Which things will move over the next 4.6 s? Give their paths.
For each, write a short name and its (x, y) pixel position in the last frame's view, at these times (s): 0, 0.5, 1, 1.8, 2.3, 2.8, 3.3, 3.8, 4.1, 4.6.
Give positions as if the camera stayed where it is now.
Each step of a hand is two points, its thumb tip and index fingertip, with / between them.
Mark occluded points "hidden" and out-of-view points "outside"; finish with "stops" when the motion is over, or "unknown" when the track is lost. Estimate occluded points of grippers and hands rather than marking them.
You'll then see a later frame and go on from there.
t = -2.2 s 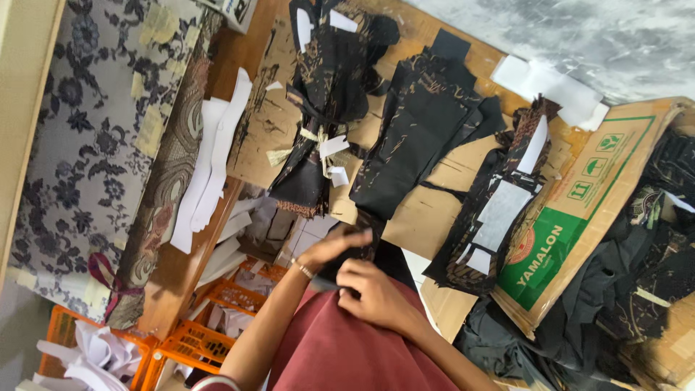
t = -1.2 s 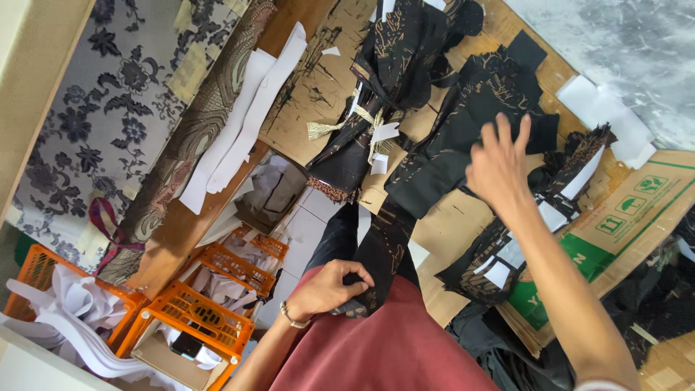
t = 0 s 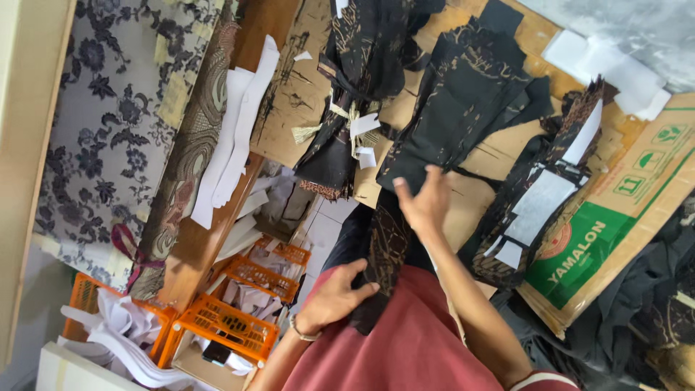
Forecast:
stack of black gold-patterned fabric pieces: (445, 125) (439, 123) (433, 132) (430, 158) (437, 147) (426, 133) (415, 136) (421, 138) (427, 143) (417, 162)
left hand: (378, 286)/(378, 278) (398, 295)/(389, 286) (398, 299)/(395, 287) (387, 287)/(379, 231) (382, 283)/(393, 260) (380, 281)/(391, 259) (379, 280)/(389, 260) (384, 281)/(395, 265) (388, 284)/(400, 272) (389, 277)/(393, 276)
right hand: (400, 180)/(430, 167) (397, 158)/(432, 141) (411, 146)/(435, 141) (440, 201)/(439, 194) (411, 149)/(434, 134) (408, 154)/(410, 146) (425, 178)/(408, 151) (445, 143)/(450, 143) (457, 148)/(464, 150) (436, 239)/(436, 215)

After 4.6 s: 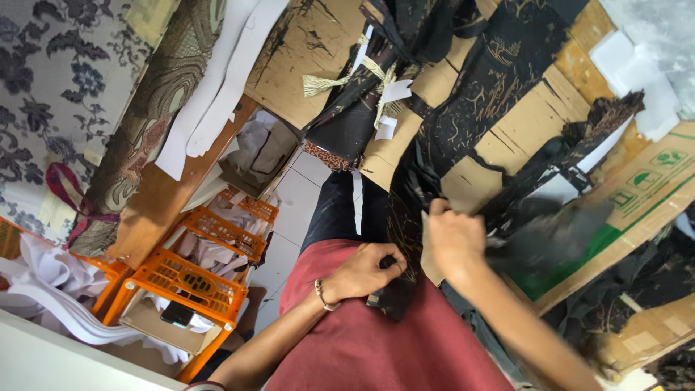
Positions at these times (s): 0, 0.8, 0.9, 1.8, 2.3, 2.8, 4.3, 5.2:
stack of black gold-patterned fabric pieces: (445, 147) (444, 159) (446, 157) (594, 196) outside (648, 261) (579, 99) (497, 126)
left hand: (401, 268)/(402, 265) (385, 180)/(371, 176) (428, 170)/(398, 137) (546, 219)/(530, 210) outside outside (608, 13)/outside (520, 81)/(529, 53)
right hand: (445, 229)/(448, 204) (356, 217)/(358, 216) (355, 218)/(357, 215) (423, 262)/(436, 254) (582, 285)/(645, 252) (474, 255)/(513, 205) (440, 226)/(433, 205) (412, 225)/(425, 218)

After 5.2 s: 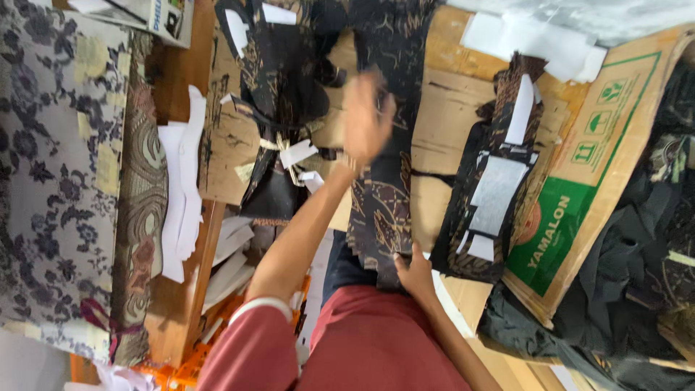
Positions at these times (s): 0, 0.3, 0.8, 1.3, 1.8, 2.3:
stack of black gold-patterned fabric pieces: (386, 147) (383, 142) (375, 162) stops
small plain black fabric rectangle: hidden (397, 270) (389, 228) (385, 156) (392, 156) (397, 152)
left hand: (389, 102)/(377, 80) (382, 215)/(389, 206) (389, 236)/(394, 202) (388, 170)/(388, 169) (395, 168)/(389, 171) (396, 157)/(392, 168)
right hand: (397, 256)/(411, 244) (409, 265)/(419, 271) (404, 211)/(408, 191) (382, 254)/(388, 240) (390, 241)/(394, 230) (366, 235)/(377, 220)

